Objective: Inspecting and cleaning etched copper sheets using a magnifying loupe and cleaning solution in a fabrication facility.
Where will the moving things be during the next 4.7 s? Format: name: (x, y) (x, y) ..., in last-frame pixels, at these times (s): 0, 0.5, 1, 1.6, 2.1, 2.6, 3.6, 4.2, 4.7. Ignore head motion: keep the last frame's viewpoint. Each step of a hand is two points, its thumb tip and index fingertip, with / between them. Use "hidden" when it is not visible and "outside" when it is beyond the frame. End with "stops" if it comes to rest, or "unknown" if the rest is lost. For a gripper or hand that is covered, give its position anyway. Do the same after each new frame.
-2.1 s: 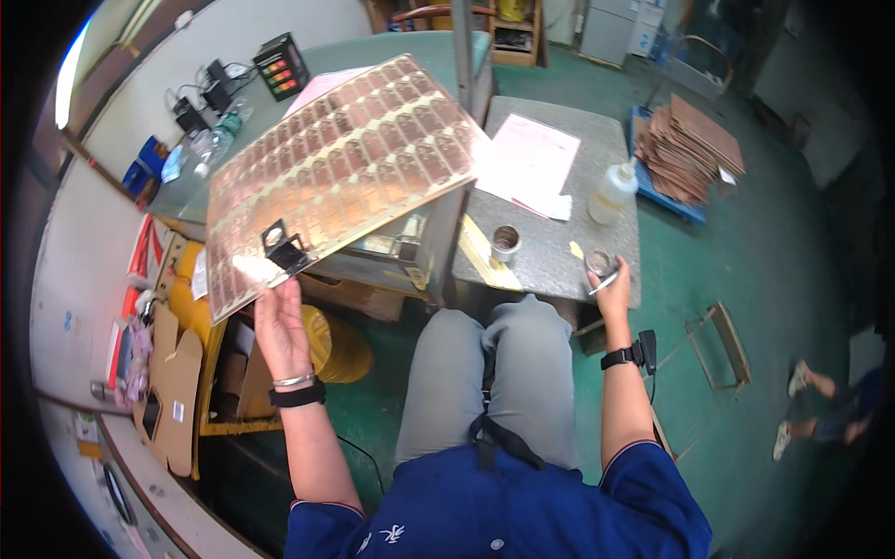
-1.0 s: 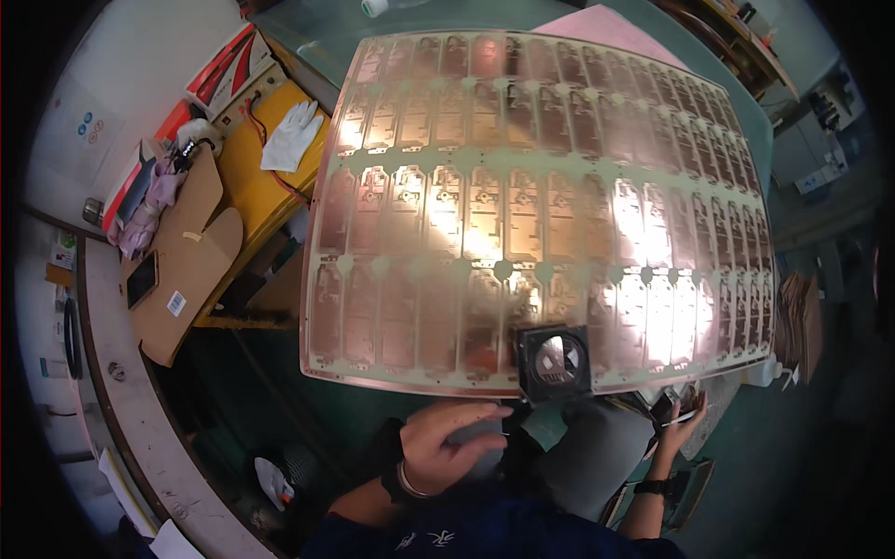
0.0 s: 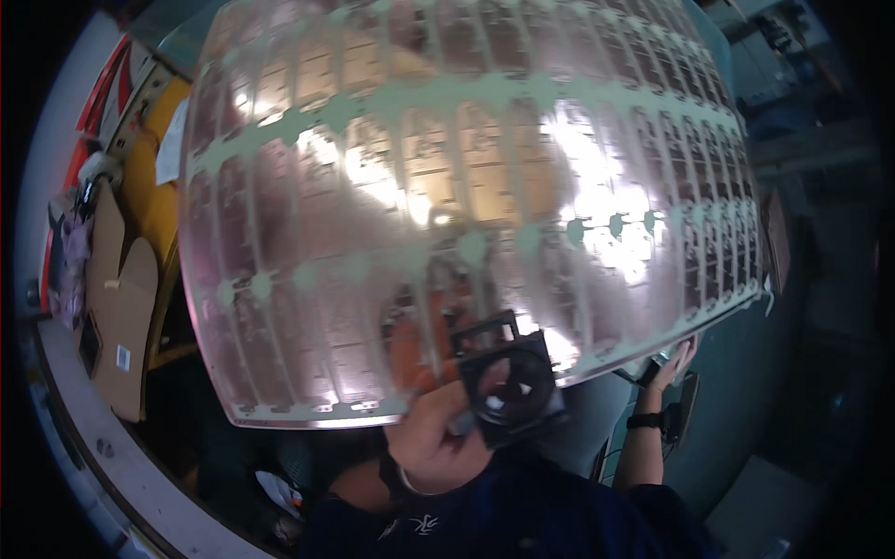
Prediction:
black folding magnifying loupe: (506, 379) (467, 371) (421, 362) (399, 358) (390, 355) (385, 352) (388, 357) (444, 374) (527, 429)
pale green pen knife: (668, 361) (674, 369) (662, 360) (663, 358) (667, 355) (668, 353) (669, 353) (683, 362) (763, 395)
left hand: (506, 402)/(485, 367) (404, 384)/(385, 340) (376, 384)/(366, 344) (367, 380)/(356, 339) (358, 379)/(354, 352) (355, 381)/(351, 345) (357, 386)/(353, 348) (389, 392)/(370, 348) (482, 387)/(470, 361)
right hand: (689, 342)/(692, 331) (667, 337)/(664, 339) (650, 336)/(651, 337) (652, 333)/(649, 340) (658, 330)/(654, 337) (658, 329)/(654, 337) (659, 330)/(655, 337) (668, 336)/(665, 341) (763, 374)/(757, 361)

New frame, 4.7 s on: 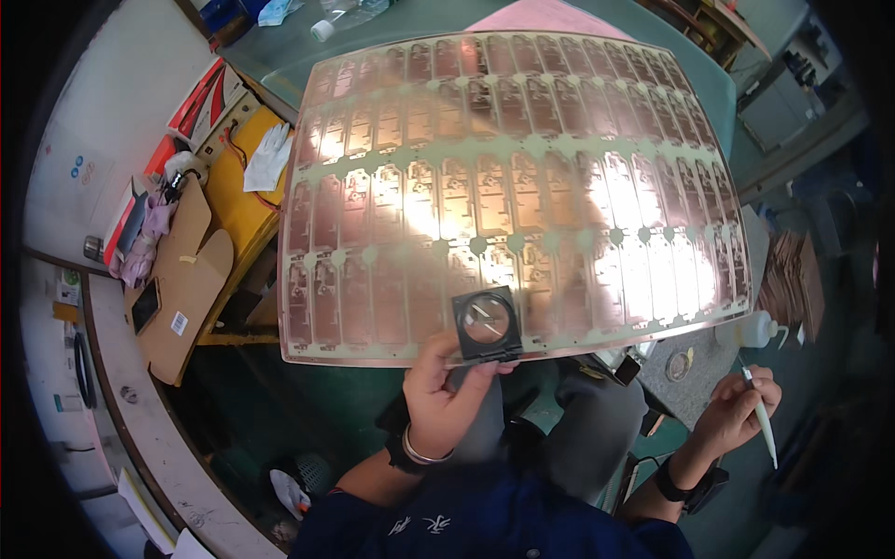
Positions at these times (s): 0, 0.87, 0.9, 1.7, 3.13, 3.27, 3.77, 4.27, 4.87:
black folding magnifying loupe: (487, 326) (516, 349) (516, 348) (533, 359) stops
pale green pen knife: (761, 414) (595, 324) (590, 324) (579, 331) (566, 337) stops
left hand: (487, 359)/(479, 335) (503, 371)/(503, 350) (500, 372)/(500, 351) (501, 381)/(525, 348) stops
right hand: (759, 391)/(755, 380) (573, 316)/(586, 317) (569, 317)/(583, 318) (559, 340)/(575, 325) (552, 343)/(566, 325) stops

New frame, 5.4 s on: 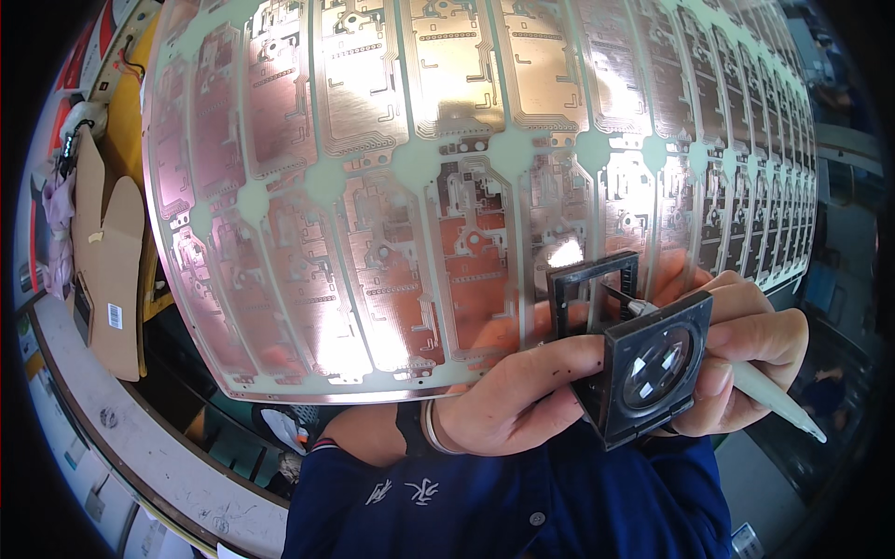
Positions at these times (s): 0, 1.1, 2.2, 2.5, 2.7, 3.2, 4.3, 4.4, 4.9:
black folding magnifying loupe: hidden (632, 351) (633, 346) (632, 354) (648, 368) (647, 381) stops
pale green pen knife: (737, 372) (740, 374) (763, 350) (766, 355) (776, 367) (781, 406) (754, 394) (717, 422) (638, 484)
white wiping cloth: hidden hidden hidden hidden hidden (804, 292) (758, 332) (678, 379) (588, 414)
right hand: (713, 374)/(722, 339) (693, 387)/(724, 334) (771, 373)/(756, 319) (769, 376)/(759, 319) (752, 360)/(770, 322) (789, 371)/(794, 356) (744, 372)/(748, 375) (695, 412)/(706, 416) (606, 492)/(599, 476)

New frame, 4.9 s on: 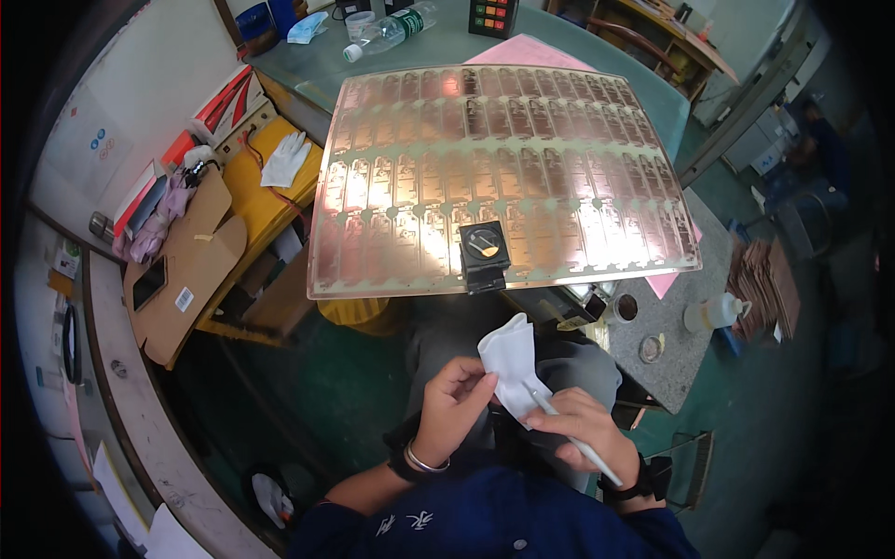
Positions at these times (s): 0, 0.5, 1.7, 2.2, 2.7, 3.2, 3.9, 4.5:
black folding magnifying loupe: (484, 254) (484, 254) (484, 254) (484, 254) (482, 256) (492, 266) (501, 274) (499, 273)
pale green pen knife: (573, 437) (600, 414) (659, 368) (731, 346) (594, 265) (554, 258) (558, 264) (553, 269)
white wiping cloth: (512, 366) (523, 416) (638, 355) (646, 304) hidden hidden hidden hidden
left hand: (493, 381)/(493, 372) (504, 401)/(514, 396) (542, 395)/(550, 348) (445, 326)/(428, 307) (483, 320)/(471, 289) (488, 323)/(502, 307) (492, 331)/(506, 313) (494, 336)/(504, 309)
right hand: (544, 446)/(532, 424) (575, 409)/(545, 404) (651, 349)/(657, 336) (736, 321)/(736, 293) (590, 257)/(593, 257) (544, 273)/(551, 252) (552, 270)/(554, 260) (545, 266)/(556, 263)

